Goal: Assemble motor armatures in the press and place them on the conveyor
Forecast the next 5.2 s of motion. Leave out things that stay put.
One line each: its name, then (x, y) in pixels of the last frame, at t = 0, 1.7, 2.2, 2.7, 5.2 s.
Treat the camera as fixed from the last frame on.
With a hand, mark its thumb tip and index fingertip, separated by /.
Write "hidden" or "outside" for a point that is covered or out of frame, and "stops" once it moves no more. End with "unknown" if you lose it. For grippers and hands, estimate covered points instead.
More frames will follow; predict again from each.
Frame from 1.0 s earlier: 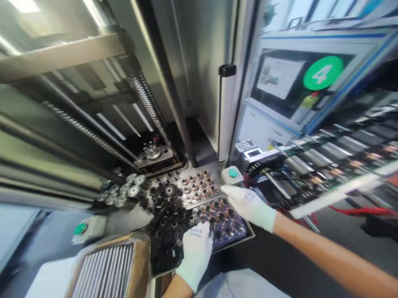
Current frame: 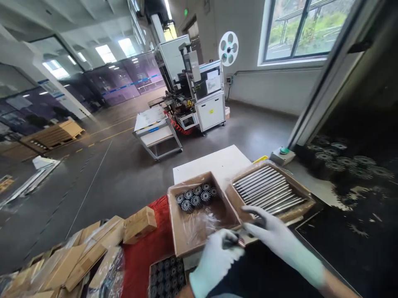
copper commutator ring: (240, 242) hidden hidden (198, 234) hidden
slotted steel rotor core: hidden (263, 160) (303, 158) hidden hidden
right hand: (250, 225)/(245, 210) (261, 166)/(264, 161) (299, 158)/(304, 157) (212, 189)/(213, 181) outside

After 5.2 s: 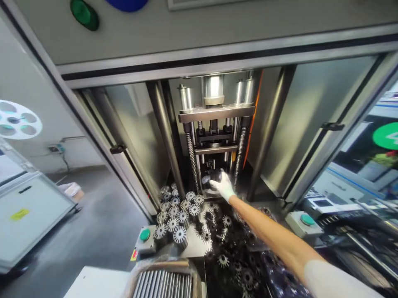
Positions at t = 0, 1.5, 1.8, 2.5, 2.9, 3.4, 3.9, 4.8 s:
motor armature with shaft: (215, 175) hidden (379, 227) (381, 223) hidden hidden hidden hidden
black star-shaped end insulator: hidden hidden hidden hidden hidden (211, 218) (229, 222) (215, 165)
slotted steel rotor core: hidden hidden hidden hidden hidden (182, 235) (183, 242) (197, 218)

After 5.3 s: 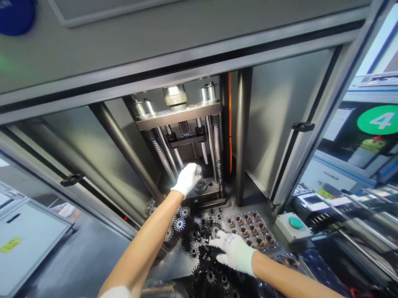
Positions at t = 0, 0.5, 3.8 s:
slotted steel rotor core: (197, 171) (203, 182) (199, 182)
left hand: (198, 176)/(198, 172) (206, 184)/(202, 181) (217, 201)/(207, 185)
right hand: (218, 258)/(211, 243) (227, 245)/(220, 242) (334, 212)/(320, 193)

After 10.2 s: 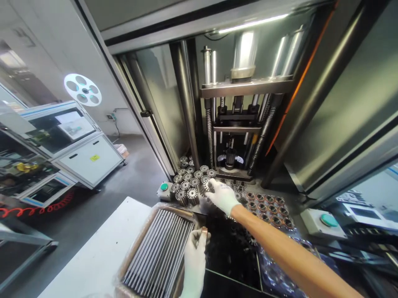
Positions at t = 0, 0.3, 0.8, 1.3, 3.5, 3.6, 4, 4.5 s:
copper commutator ring: (204, 232) (198, 232) (199, 222) (214, 186) hidden hidden hidden hidden
slotted steel rotor core: (208, 185) (199, 190) hidden hidden hidden hidden hidden hidden
motor armature with shaft: (230, 159) (230, 159) (228, 159) (232, 151) outside outside hidden hidden
black star-shaped end insulator: hidden hidden hidden hidden hidden (262, 196) (235, 142) (234, 147)
slotted steel rotor core: hidden hidden hidden hidden hidden hidden (206, 197) (224, 155)
left hand: (204, 231)/(204, 235) (198, 230)/(198, 236) (199, 222)/(200, 226) (216, 187)/(214, 189) unknown
right hand: (208, 194)/(209, 185) (198, 193)/(201, 187) (220, 168)/(230, 159) (228, 153)/(234, 150) (266, 214)/(260, 204) (268, 203)/(260, 195) (241, 145)/(238, 140) (238, 150)/(236, 146)

